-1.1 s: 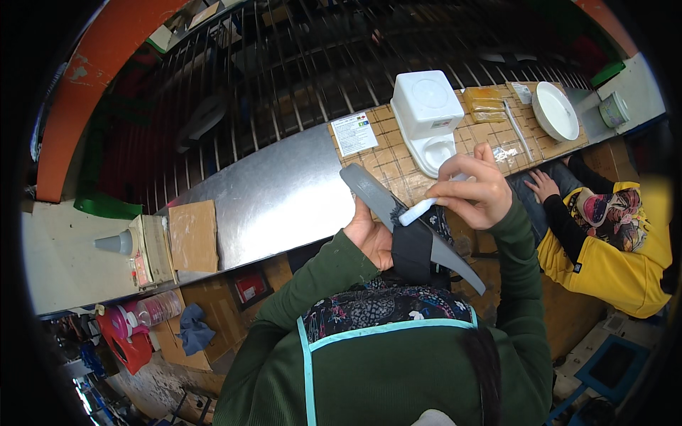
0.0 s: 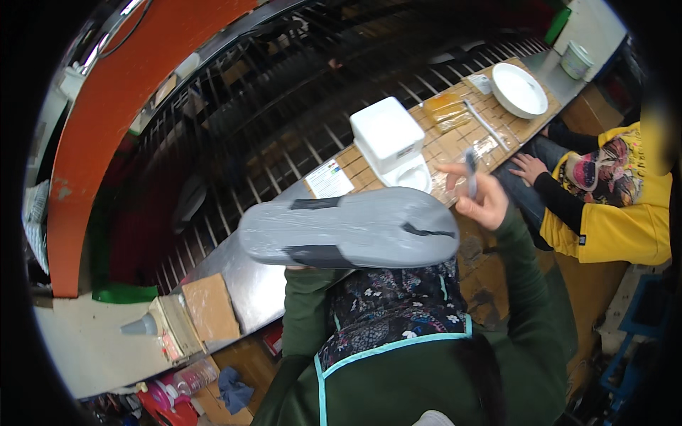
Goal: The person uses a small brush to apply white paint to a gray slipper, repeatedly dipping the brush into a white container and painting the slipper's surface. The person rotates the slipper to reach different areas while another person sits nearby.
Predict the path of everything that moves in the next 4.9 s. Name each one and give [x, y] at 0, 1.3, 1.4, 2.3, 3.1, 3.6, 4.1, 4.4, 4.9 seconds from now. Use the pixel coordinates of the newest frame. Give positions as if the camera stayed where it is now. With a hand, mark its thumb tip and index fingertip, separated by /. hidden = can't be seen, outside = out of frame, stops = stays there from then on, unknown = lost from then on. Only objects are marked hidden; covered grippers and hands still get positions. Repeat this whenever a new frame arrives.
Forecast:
gray slipper with black strap: [348, 228] [323, 219] [323, 215] [353, 195] [359, 202] [365, 202] [364, 202] [361, 202] [356, 201]
small white-handled brush: [471, 174] [433, 179] [432, 181] [397, 207] [381, 173] [384, 165] [390, 172] [390, 180] [391, 193]
left hand: [279, 222]/[319, 200] [302, 232]/[296, 217] [303, 235]/[296, 217] [359, 222]/[339, 205] [370, 242]/[347, 216] [372, 246]/[351, 219] [371, 247]/[350, 221] [370, 242]/[349, 225] [364, 244]/[341, 216]
right hand: [450, 210]/[440, 168] [440, 181]/[440, 177] [441, 183]/[441, 180] [407, 213]/[404, 199] [399, 183]/[396, 167] [405, 172]/[402, 153] [409, 176]/[404, 159] [410, 182]/[405, 166] [410, 193]/[403, 178]

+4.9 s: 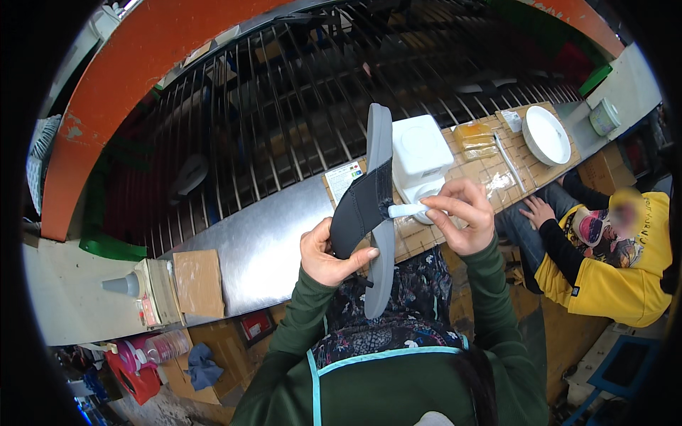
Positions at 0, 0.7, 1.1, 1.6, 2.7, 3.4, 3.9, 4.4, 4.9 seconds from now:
gray slipper with black strap: [374, 210] [372, 209] [366, 203] [356, 195] [347, 199] [324, 180] [339, 185] [336, 178] [328, 171]
small white-handled brush: [410, 210] [409, 219] [406, 226] [400, 235] [393, 225] [404, 238] [401, 208] [402, 221] [400, 226]
left hand: [373, 254]/[356, 221] [370, 249]/[353, 217] [366, 244]/[346, 209] [357, 231]/[339, 201] [345, 220]/[313, 180] [352, 220]/[308, 197] [367, 233]/[325, 204] [365, 229]/[320, 198] [356, 217]/[312, 181]
right hand: [428, 215]/[426, 199] [427, 219]/[424, 207] [420, 226]/[417, 214] [412, 236]/[411, 222] [407, 224]/[402, 214] [416, 247]/[411, 235] [415, 214]/[413, 200] [417, 226]/[413, 213] [415, 229]/[410, 217]

